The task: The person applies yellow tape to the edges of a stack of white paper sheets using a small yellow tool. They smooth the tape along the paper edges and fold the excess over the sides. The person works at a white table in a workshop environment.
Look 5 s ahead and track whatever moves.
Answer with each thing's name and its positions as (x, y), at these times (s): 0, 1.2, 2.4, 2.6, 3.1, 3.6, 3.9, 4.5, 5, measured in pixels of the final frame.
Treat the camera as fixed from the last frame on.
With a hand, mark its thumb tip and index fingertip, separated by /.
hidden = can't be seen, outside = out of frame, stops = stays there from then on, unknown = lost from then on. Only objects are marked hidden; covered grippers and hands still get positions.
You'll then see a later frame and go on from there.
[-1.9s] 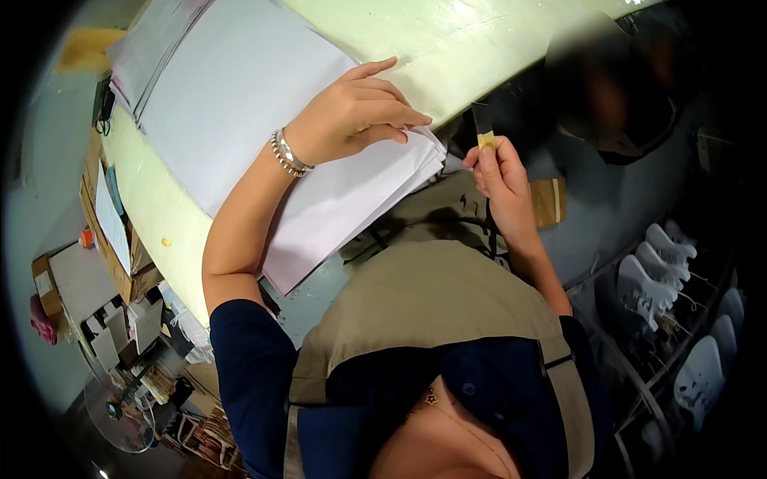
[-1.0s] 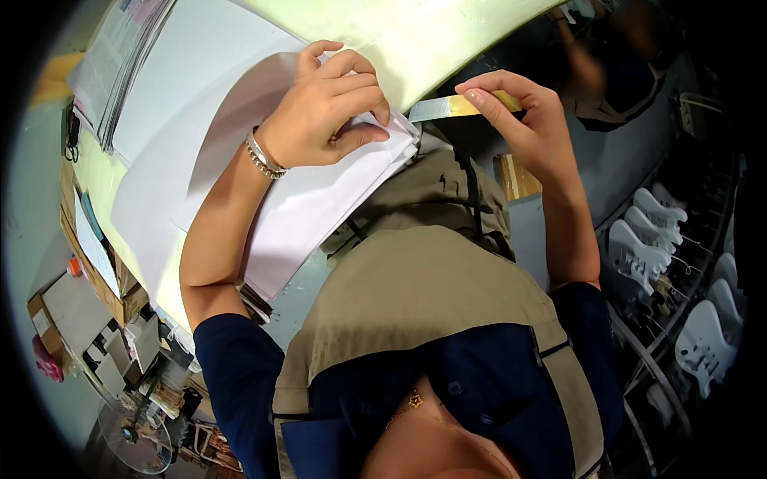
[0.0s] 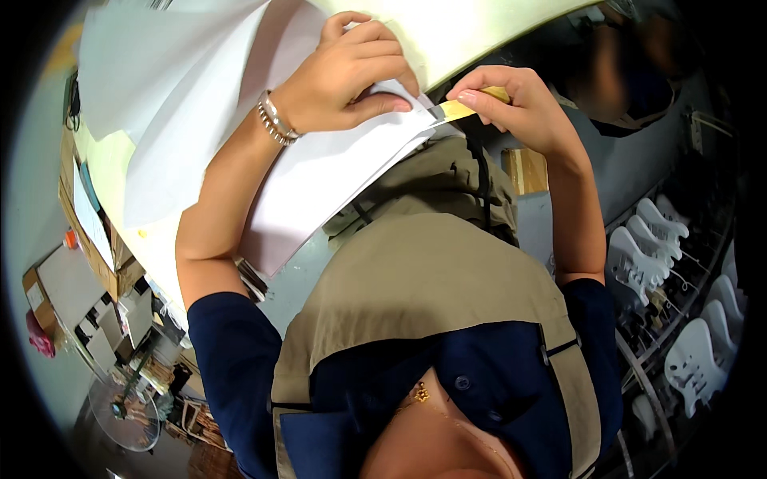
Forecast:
yellow-handled knife: (460, 108) (314, 253) (473, 133) (473, 133) (472, 119) (454, 95) (458, 98) (420, 138) (296, 276)
stack of white paper sheets: (294, 150) (269, 191) (294, 158) (296, 158) (298, 158) (297, 157) (298, 157) (290, 162) (278, 168)
left hand: (404, 109)/(407, 93) (417, 90)/(411, 77) (342, 109)/(358, 109) (341, 108)/(362, 111) (338, 110)/(363, 110) (346, 105)/(372, 108) (349, 105)/(375, 107) (342, 98)/(382, 98) (348, 51)/(345, 38)
right hand: (461, 99)/(454, 102) (309, 262)/(303, 251) (482, 137)/(477, 122) (480, 138)/(475, 123) (483, 116)/(474, 109) (456, 87)/(446, 88) (462, 88)/(453, 91) (420, 133)/(413, 131) (299, 282)/(292, 269)

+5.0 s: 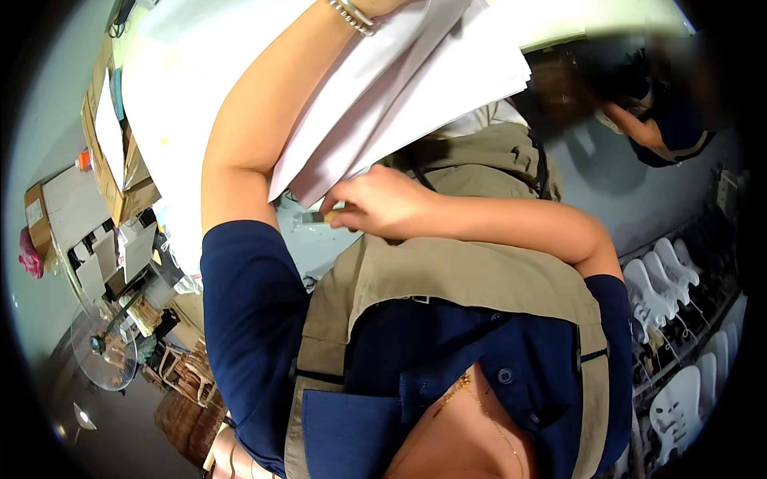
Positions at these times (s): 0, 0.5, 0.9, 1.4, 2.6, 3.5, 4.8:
yellow-handled knife: (333, 218) (550, 122) (526, 119) (546, 112) (553, 115) (546, 114) (531, 54)
stack of white paper sheets: (360, 84) (384, 75) (384, 71) (385, 76) stops
left hand: outside (461, 43)/(432, 34) (430, 47)/(436, 42) (431, 46)/(449, 55) (425, 63)/(442, 52) (426, 60)/(440, 53) (429, 46)/(453, 52)
right hand: (336, 224)/(329, 210) (560, 131)/(551, 112) (539, 131)/(529, 111) (556, 119)/(549, 103) (562, 123)/(557, 105) (556, 124)/(550, 102) (486, 73)/(495, 77)

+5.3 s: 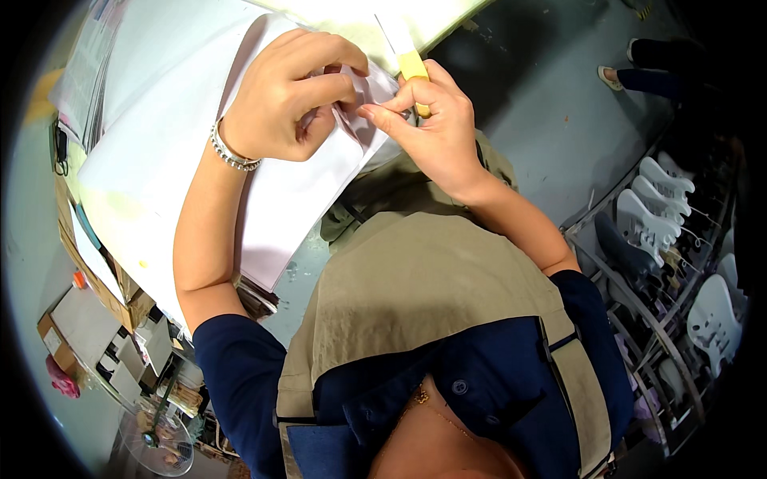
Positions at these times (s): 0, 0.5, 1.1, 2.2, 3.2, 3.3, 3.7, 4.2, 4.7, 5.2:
yellow-handled knife: (410, 65) (414, 66) (417, 67) (362, 72) (379, 73) (380, 72) (388, 69) (396, 59) (417, 54) (476, 73)
stack of white paper sheets: (273, 171) (275, 172) (273, 172) (214, 130) (210, 117) (211, 120) (211, 117) (211, 119) (214, 115) (250, 159)
left hand: (313, 102)/(334, 103) (312, 101)/(332, 100) (322, 98)/(337, 93) (302, 113)/(306, 101) (308, 120)/(346, 88) (307, 121)/(344, 88) (308, 122)/(341, 89) (310, 114)/(334, 96) (319, 113)/(342, 89) (326, 104)/(359, 93)
right hand: (366, 116)/(384, 112) (366, 116)/(385, 112) (373, 112)/(389, 114) (341, 96)/(374, 96) (349, 97)/(391, 94) (351, 94)/(390, 93) (357, 91)/(385, 89) (374, 87)/(388, 73) (424, 67)/(422, 48) (490, 72)/(483, 62)

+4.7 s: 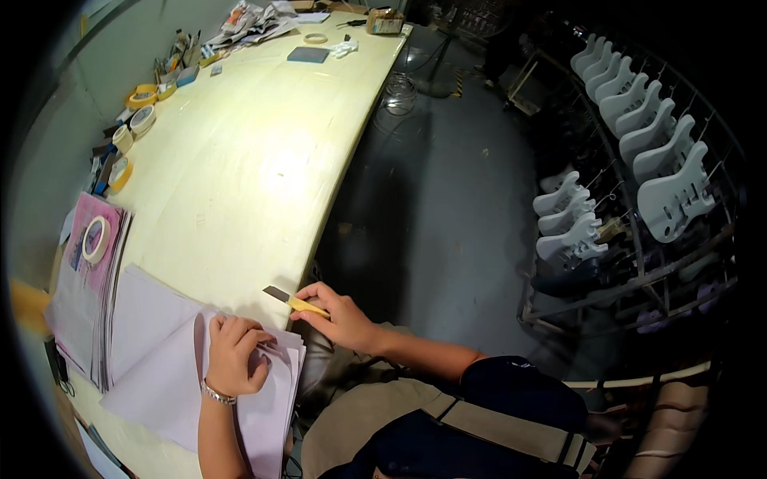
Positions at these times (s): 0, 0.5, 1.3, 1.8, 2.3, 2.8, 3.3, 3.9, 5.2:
yellow-handled knife: (296, 303) (327, 301) (314, 325) (323, 324) (323, 326) (318, 343) (313, 352) (298, 425) (337, 325)
stack of white paper sheets: (199, 374) (231, 398) (242, 399) (241, 399) (243, 402) (240, 402) (242, 401) (238, 406) (244, 397)
left hand: (259, 362)/(265, 343) (261, 355)/(275, 343) (261, 358)/(276, 336) (260, 351)/(275, 335) (260, 343)/(276, 334) (257, 347)/(269, 339) (255, 348)/(267, 336) (254, 334)/(248, 331) (254, 363)/(258, 352)
right hand: (303, 310)/(297, 297) (333, 296)/(327, 292) (307, 318)/(311, 315) (318, 317)/(320, 317) (318, 319)/(319, 320) (315, 338)/(315, 337) (310, 344)/(309, 345) (299, 423)/(297, 417) (346, 320)/(339, 316)

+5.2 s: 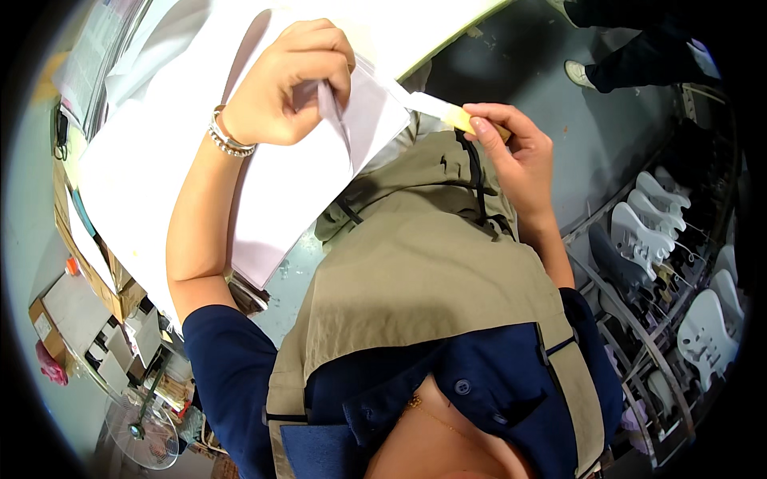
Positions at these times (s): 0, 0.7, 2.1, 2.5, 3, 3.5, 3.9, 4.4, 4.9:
yellow-handled knife: (458, 117) (454, 123) (424, 111) (418, 118) (384, 152) (287, 287) (473, 123) (454, 110) (465, 109)
stack of white paper sheets: (270, 158) (270, 163) (244, 124) (228, 123) (252, 161) (254, 161) (264, 162) (272, 162) (273, 166)
left hand: (310, 111)/(327, 97) (304, 108)/(320, 107) (307, 117)/(333, 112) (317, 103)/(340, 107) (325, 78)/(344, 74) (304, 15)/(300, 34) (317, 98)/(319, 98) (312, 112)/(325, 105) (310, 109)/(338, 102)
right hand: (475, 120)/(467, 108) (471, 125)/(463, 112) (430, 97)/(422, 98) (418, 102)/(414, 103) (385, 145)/(378, 143) (293, 285)/(288, 277) (485, 131)/(475, 120) (467, 110)/(461, 101) (478, 111)/(470, 102)

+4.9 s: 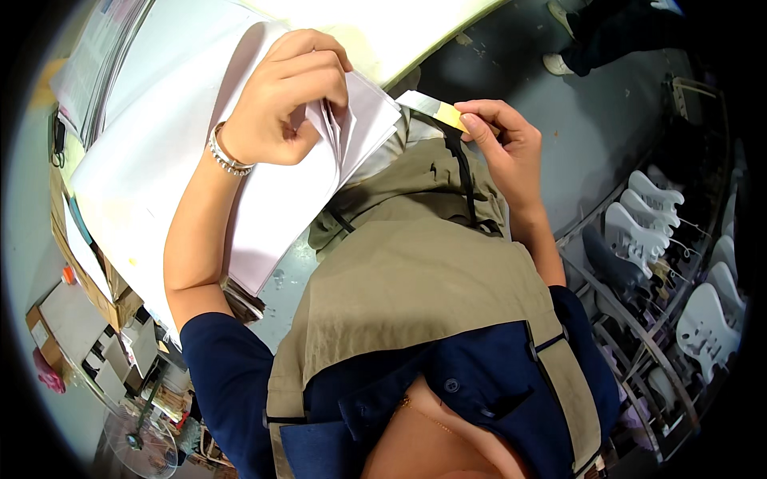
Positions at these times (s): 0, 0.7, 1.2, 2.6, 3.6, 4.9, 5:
yellow-handled knife: (451, 115) (443, 120) (443, 113) (418, 91) (418, 100) (452, 119) (453, 115)
left hand: (299, 119)/(326, 111) (311, 128)/(314, 119) (309, 130)/(315, 120) (317, 124)/(331, 116) (311, 116)/(333, 111) (313, 129)/(324, 117) (312, 130)/(321, 120)
right hand: (463, 116)/(456, 107) (459, 122)/(451, 110) (461, 113)/(452, 102) (417, 74)/(416, 81) (415, 85)/(410, 91) (462, 125)/(454, 115) (470, 115)/(463, 105)

